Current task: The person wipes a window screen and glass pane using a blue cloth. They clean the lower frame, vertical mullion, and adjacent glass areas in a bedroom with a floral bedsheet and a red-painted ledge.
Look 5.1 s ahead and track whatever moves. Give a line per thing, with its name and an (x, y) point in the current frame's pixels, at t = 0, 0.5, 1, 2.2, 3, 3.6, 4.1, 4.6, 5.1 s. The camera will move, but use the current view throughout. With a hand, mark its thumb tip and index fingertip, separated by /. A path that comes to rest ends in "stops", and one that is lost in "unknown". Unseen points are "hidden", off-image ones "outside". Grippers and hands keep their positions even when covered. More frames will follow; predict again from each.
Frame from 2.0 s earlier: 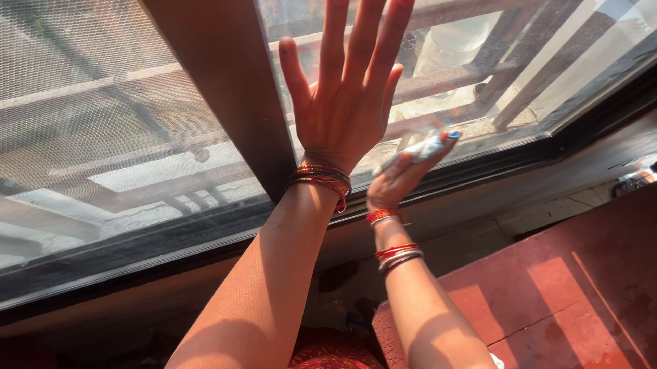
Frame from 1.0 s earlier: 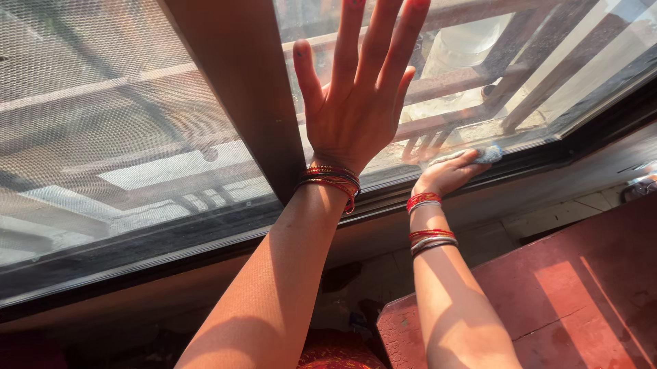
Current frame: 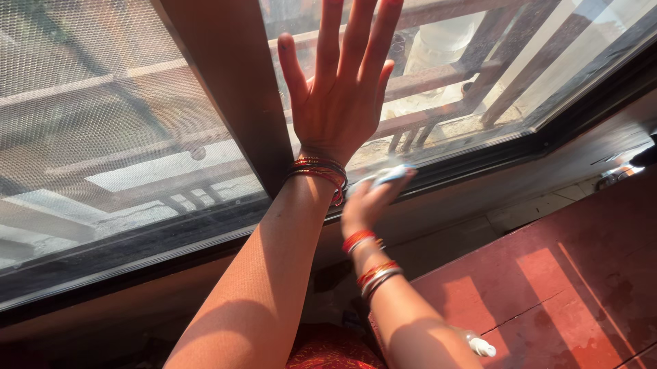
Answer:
blue and white cloth: (386, 177) (400, 180) (391, 184) (414, 179) (462, 157) (468, 163) (450, 169) (489, 154) (488, 156)
left hand: (388, 67)/outside (394, 57)/(392, 4) (390, 51)/(377, 16) (372, 182)/(407, 157) (391, 178)/(422, 155) (413, 182)/(443, 155) stops
right hand: (374, 179)/(410, 169) (392, 182)/(415, 177) (389, 186)/(403, 188) (406, 191)/(433, 171) (447, 163)/(480, 150) (449, 175)/(484, 158) (439, 182)/(468, 165) (474, 166)/(502, 152) (470, 167)/(500, 153)

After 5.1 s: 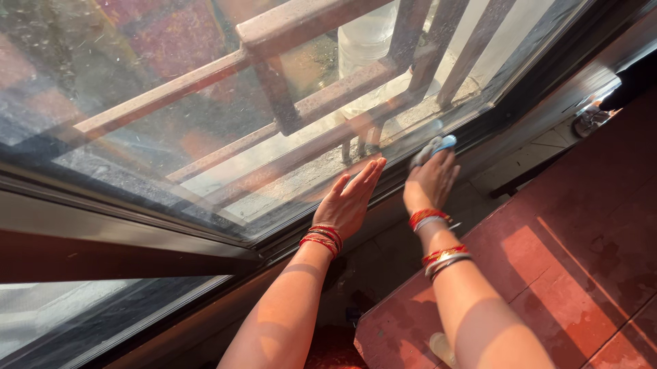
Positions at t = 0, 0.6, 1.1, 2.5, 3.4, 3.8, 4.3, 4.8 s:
blue and white cloth: (434, 149) (417, 161) (440, 149) (504, 110) (492, 107) (502, 97) (501, 103) (523, 66)
left hand: (357, 193)/(379, 162) (360, 193)/(381, 161) (373, 184)/(395, 154) (438, 153)/(456, 122) (448, 157)/(464, 128) (447, 158)/(468, 129) (465, 141)/(482, 109) (535, 42)/outside
right hand: (418, 164)/(446, 143) (404, 175)/(436, 153) (426, 161)/(452, 147) (498, 122)/(508, 115) (483, 124)/(504, 97) (494, 110)/(519, 91) (499, 108)/(521, 94) (490, 77)/(538, 49)

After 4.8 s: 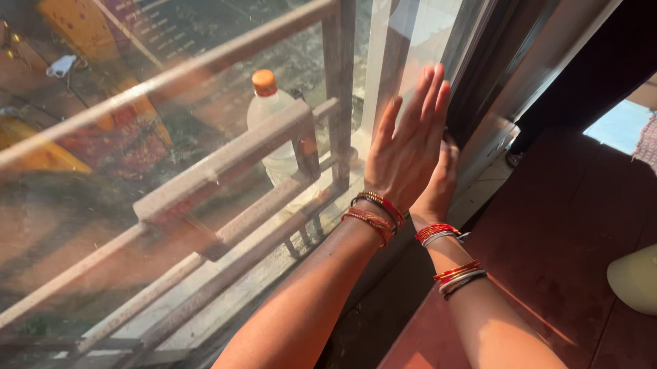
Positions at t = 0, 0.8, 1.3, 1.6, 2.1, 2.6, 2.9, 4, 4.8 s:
blue and white cloth: (436, 137) (450, 67) (449, 78) (457, 54) (464, 39) (470, 23) (465, 43) outside outside
left hand: (430, 129)/(437, 82) (434, 106)/(434, 62) (427, 108)/(430, 58) (429, 105)/(432, 62) (432, 108)/(442, 61) (434, 63)/outside (422, 68)/(433, 1) (431, 67)/(441, 0) (437, 67)/(442, 1)
right hand: (406, 155)/(440, 126) (426, 92)/(461, 53) (430, 109)/(458, 69) (432, 80)/(469, 42) (440, 58)/(488, 20) (477, 16)/outside (441, 57)/(485, 11) outside (510, 3)/outside

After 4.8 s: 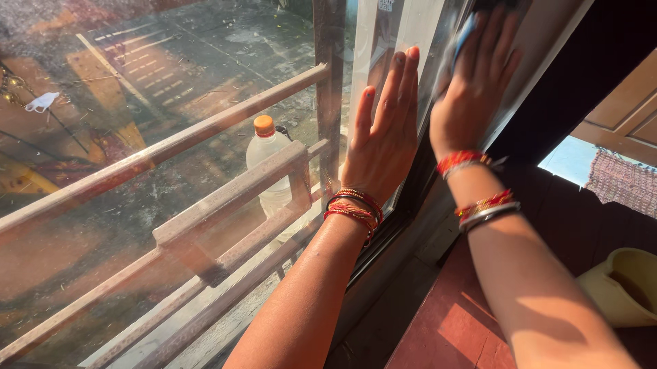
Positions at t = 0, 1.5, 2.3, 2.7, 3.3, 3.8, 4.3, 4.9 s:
blue and white cloth: (457, 49) (433, 120) (441, 100) (442, 95) (438, 90) (449, 72) (448, 89) hidden
right hand: (457, 64)/(483, 16) (438, 128)/(441, 102) (446, 107)/(457, 85) (446, 99)/(461, 66) (430, 103)/(446, 71) (439, 83)/(471, 49) (455, 94)/(464, 68) (437, 137)/(446, 124)

